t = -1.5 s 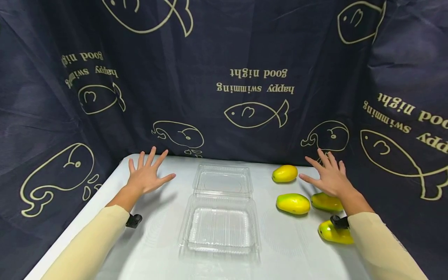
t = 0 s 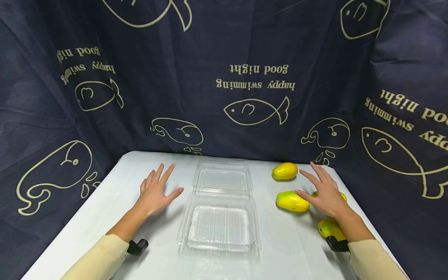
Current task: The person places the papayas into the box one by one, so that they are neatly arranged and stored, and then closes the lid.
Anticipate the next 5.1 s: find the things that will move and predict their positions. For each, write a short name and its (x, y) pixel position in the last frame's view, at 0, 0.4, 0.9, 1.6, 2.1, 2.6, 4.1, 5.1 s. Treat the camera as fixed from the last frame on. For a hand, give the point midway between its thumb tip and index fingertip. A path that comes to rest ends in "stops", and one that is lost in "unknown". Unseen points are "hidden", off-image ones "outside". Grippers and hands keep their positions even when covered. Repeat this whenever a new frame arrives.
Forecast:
left hand: (177, 178) (180, 182) (183, 188) (185, 201) (185, 208) (184, 213) stops
right hand: (301, 182) (300, 185) (298, 189) (299, 191) (298, 192) (298, 194) (297, 200) (298, 201)

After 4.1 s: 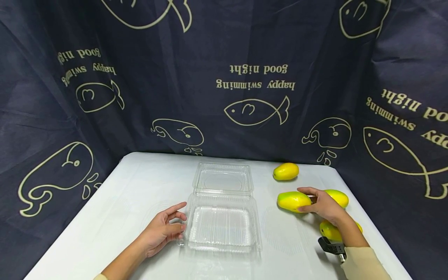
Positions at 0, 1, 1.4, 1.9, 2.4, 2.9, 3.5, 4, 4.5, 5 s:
yellow-green papaya: (294, 201) (293, 201) (292, 202) (291, 201) (289, 202) (288, 204) (286, 205) (284, 205) stops
right hand: (298, 201) (299, 202) (298, 202) (297, 201) (295, 202) (295, 204) (293, 205) (291, 206) stops

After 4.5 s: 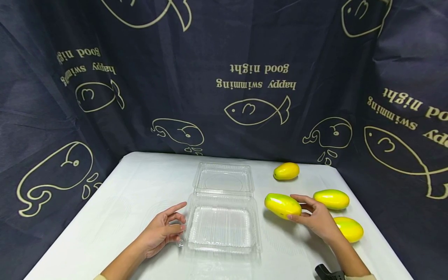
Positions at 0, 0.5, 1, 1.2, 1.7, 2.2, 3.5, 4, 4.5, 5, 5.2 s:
yellow-green papaya: (283, 206) (281, 206) (279, 206) (277, 205) (269, 207) (261, 208) (247, 208) (242, 206) (236, 205) (232, 204) (231, 204)
right hand: (291, 207) (290, 208) (288, 208) (287, 208) (277, 209) (269, 211) (255, 210) (250, 209) (243, 209) (239, 207) (239, 207)

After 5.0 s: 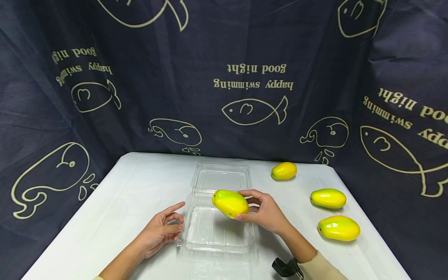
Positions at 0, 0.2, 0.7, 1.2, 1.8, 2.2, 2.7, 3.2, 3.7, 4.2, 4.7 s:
yellow-green papaya: (230, 204) (229, 204) (226, 204) (224, 206) (218, 207) (216, 207) (213, 207) (211, 207) (208, 207) stops
right hand: (237, 207) (237, 207) (234, 206) (231, 208) (225, 210) (223, 211) (220, 211) (218, 210) (214, 210) stops

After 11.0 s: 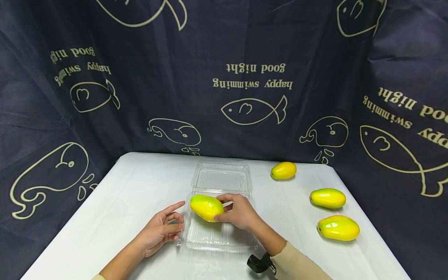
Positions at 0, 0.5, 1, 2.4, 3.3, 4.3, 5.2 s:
right hand: (214, 211) (213, 212) (212, 213) (211, 212) (215, 210) (220, 207) (233, 206)

